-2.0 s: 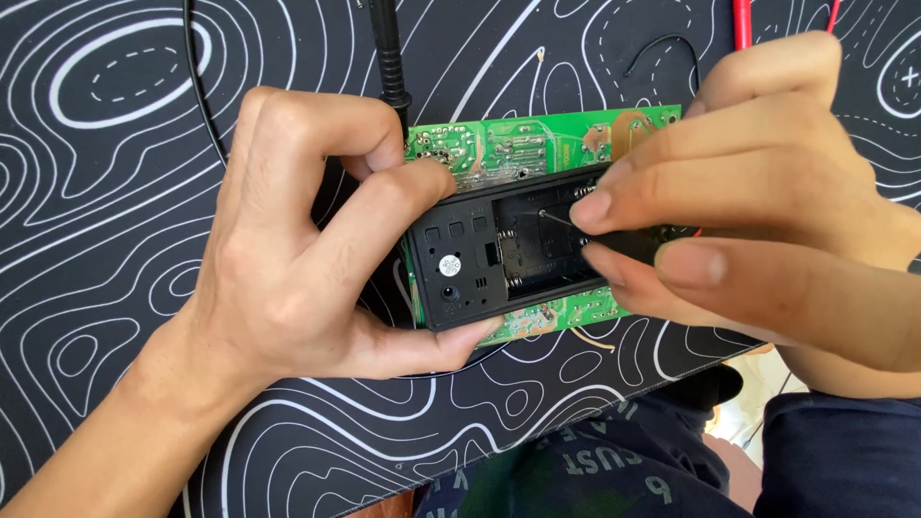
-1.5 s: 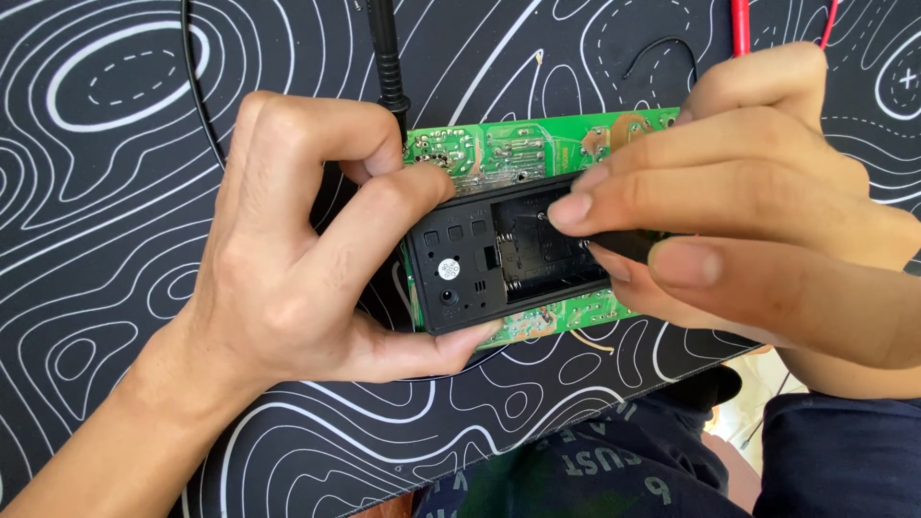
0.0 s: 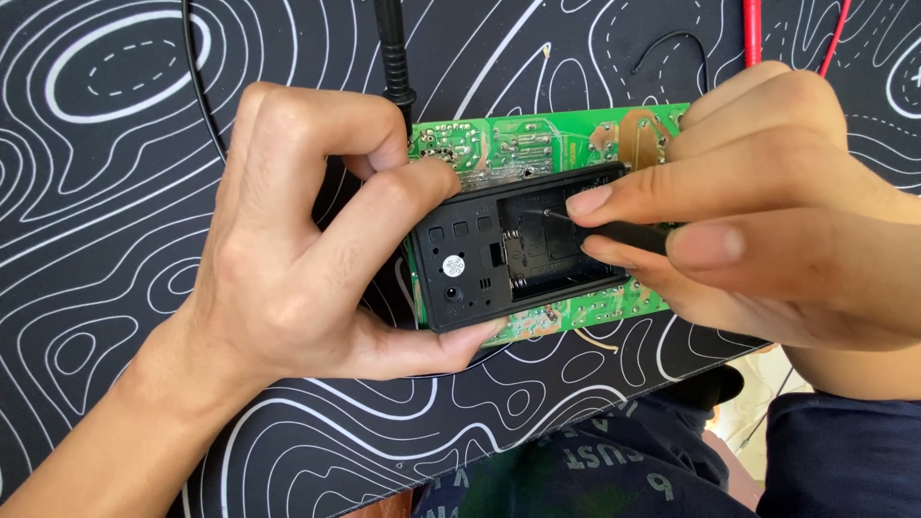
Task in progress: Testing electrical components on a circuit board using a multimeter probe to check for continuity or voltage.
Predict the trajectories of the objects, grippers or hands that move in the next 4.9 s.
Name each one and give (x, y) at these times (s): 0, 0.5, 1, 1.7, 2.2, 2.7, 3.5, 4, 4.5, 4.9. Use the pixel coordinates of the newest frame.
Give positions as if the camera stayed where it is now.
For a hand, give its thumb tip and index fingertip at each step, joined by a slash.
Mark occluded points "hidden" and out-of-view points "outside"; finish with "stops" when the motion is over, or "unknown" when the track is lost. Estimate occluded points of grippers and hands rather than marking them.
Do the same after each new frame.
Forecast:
black plastic housing with small circuit board: (524, 246) (524, 247) (537, 283) (447, 296) (462, 293) (471, 311) (485, 343) (504, 367) (490, 366) (505, 389)
black precision screwdriver: (630, 235) (645, 323) (651, 295) (655, 185) (668, 185) (675, 213) (695, 213) (697, 222) (687, 258) (688, 277)
large green circuit board: (554, 223) (554, 223) (554, 223) (554, 223) (554, 223) (551, 233) (547, 235) (537, 237) stops
left hand: (503, 316)/(435, 179) (534, 326)/(448, 175) (559, 344)/(476, 204) (537, 412)/(424, 151) (553, 396)/(444, 172) (567, 408)/(448, 200) (517, 439)/(435, 205) (569, 492)/(450, 222) outside/(463, 226) outside/(477, 265)
right hand: (596, 224)/(597, 215) (580, 292)/(578, 266) (619, 295)/(577, 244) (885, 247)/(848, 164) (874, 281)/(861, 146) (866, 315)/(891, 172) (681, 359)/(768, 287) (690, 350)/outside (783, 267)/(821, 228) (735, 299)/(759, 264)

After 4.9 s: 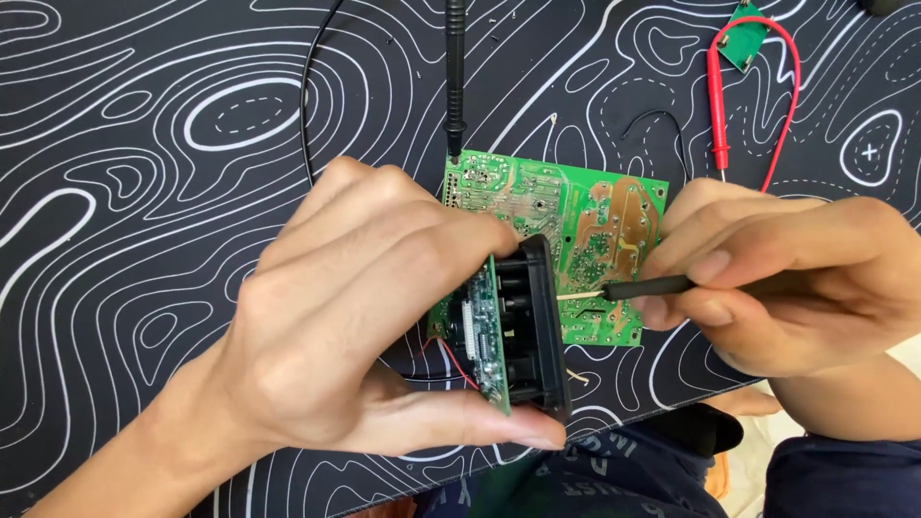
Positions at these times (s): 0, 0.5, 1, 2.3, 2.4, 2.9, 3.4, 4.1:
black plastic housing with small circuit board: (518, 328) (520, 323) (516, 332) (452, 210) (447, 206) (447, 211) (449, 208) (479, 219)
black precision screwdriver: (662, 286) (639, 281) hidden (654, 235) (625, 251) (585, 271) (572, 244) (647, 250)
left hand: (563, 445)/(503, 245) (568, 438)/(509, 245) (562, 441)/(562, 232) (481, 252)/(468, 140) (484, 248)/(464, 136) (484, 259)/(464, 148) (486, 260)/(469, 149) (515, 253)/(489, 154)
right hand: (699, 305)/(713, 275) (677, 295)/(659, 274) (615, 242)/(586, 242) (670, 256)/(639, 197) (634, 255)/(616, 218) (560, 268)/(551, 248) (581, 256)/(547, 224) (611, 261)/(585, 231)

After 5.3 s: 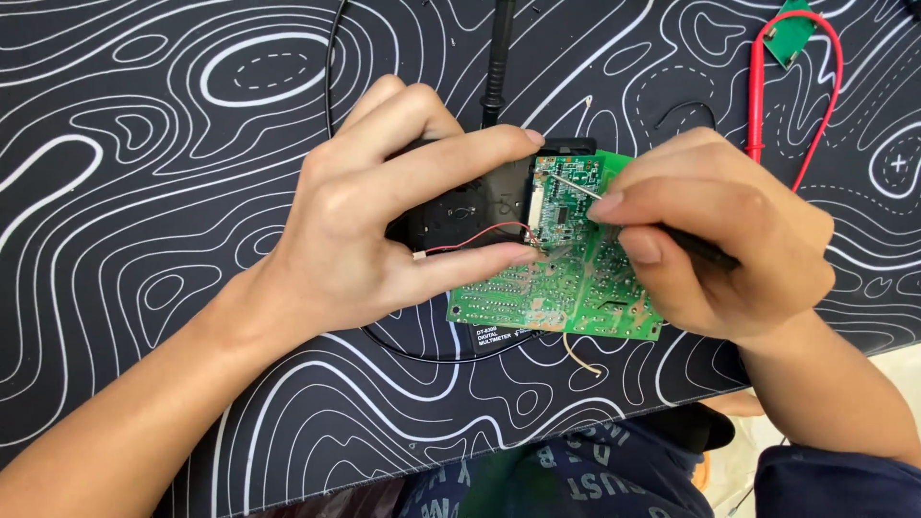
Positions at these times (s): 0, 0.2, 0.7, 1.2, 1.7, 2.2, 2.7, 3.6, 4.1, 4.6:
black plastic housing with small circuit board: (497, 201) (501, 201) (498, 198) (500, 198) (505, 201) (509, 204) (514, 207) (508, 217) stops
black precision screwdriver: (659, 227) (653, 222) (637, 214) (644, 195) (670, 161) (680, 174) (680, 187) (713, 171) (714, 168) (676, 204)
left hand: (536, 249)/(526, 137) (533, 245)/(526, 137) (535, 245)/(520, 134) (534, 244)/(522, 139) (538, 248)/(531, 142) (539, 248)/(535, 142) (547, 247)/(542, 148) (549, 268)/(529, 158) stops
right hand: (640, 230)/(620, 204) (633, 227)/(607, 193) (624, 217)/(597, 178) (627, 203)/(591, 171) (633, 158)/(592, 151) (620, 179)/(599, 160) (616, 175)/(600, 167) (688, 172)/(670, 150) (685, 171)/(677, 150) (620, 211)/(652, 177)

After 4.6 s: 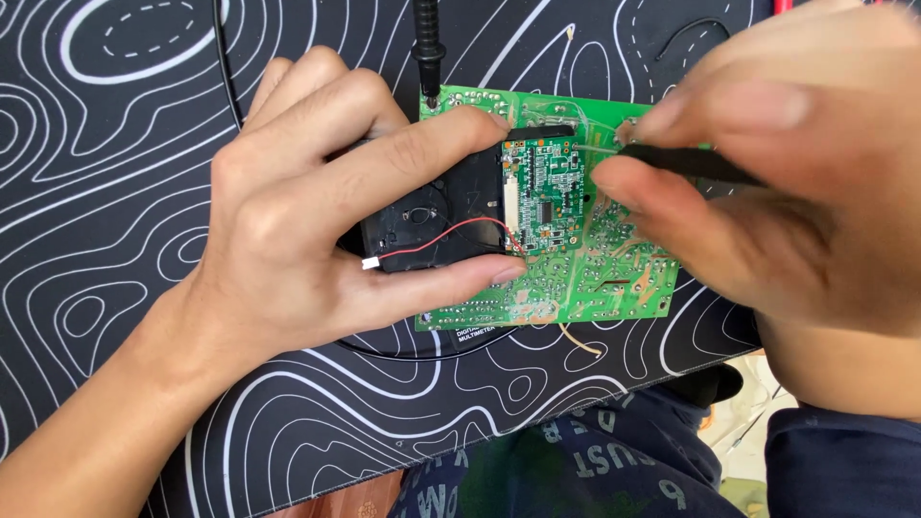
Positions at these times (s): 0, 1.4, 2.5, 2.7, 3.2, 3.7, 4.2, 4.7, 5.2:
black precision screwdriver: (684, 161) (701, 129) (690, 132) (681, 129) (677, 145) (680, 137) (690, 146) stops
right hand: (613, 174)/(652, 128) (693, 138)/(744, 34) (637, 161)/(829, 91) (620, 158)/(806, 84) (621, 200)/(786, 93) (664, 146)/(754, 82) (669, 138)/(759, 49) (651, 155)/(762, 32) (636, 176)/(737, 22)

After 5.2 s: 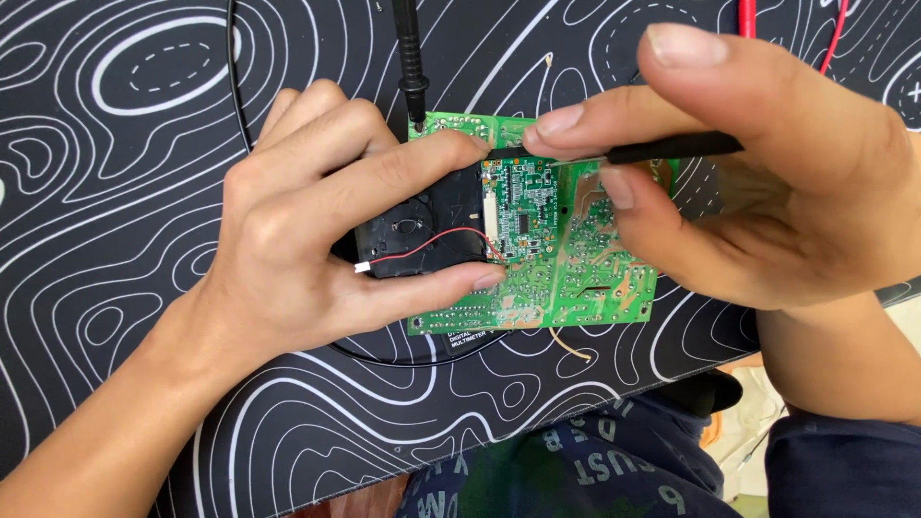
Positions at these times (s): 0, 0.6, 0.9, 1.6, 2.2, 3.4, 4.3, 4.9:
black precision screwdriver: (652, 150) (642, 136) (677, 122) (686, 178) (623, 156) (668, 140) (653, 131) (636, 151)
right hand: (609, 185)/(677, 48) (595, 155)/(650, 41) (619, 136)/(705, 31) (551, 147)/(562, 159) (577, 146)/(564, 147) (750, 132)/(757, 83) (682, 147)/(751, 86) (532, 172)/(544, 148)

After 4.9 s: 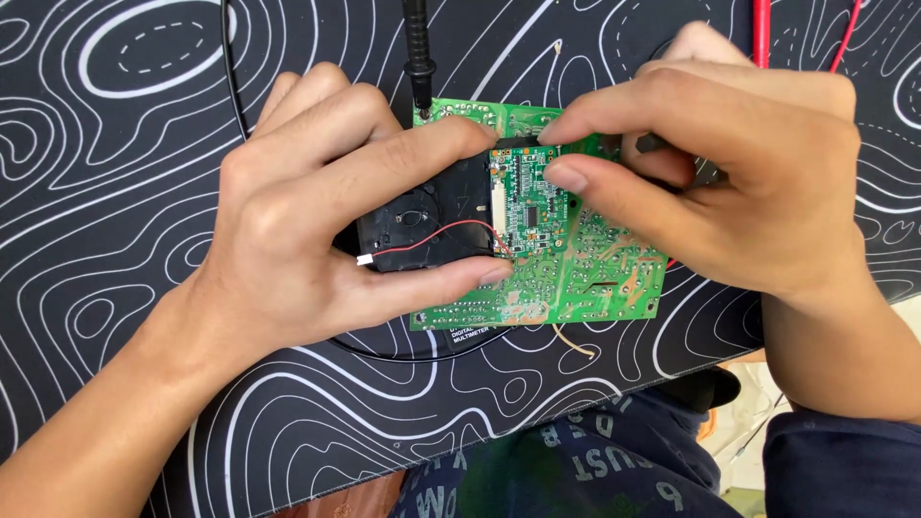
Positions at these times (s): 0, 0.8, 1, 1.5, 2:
black precision screwdriver: (651, 142) outside (646, 35) (646, 142) (646, 270)
right hand: (541, 163)/(554, 138) (526, 18)/(536, 5) outside (673, 225)/(659, 188) (648, 301)/(635, 213)

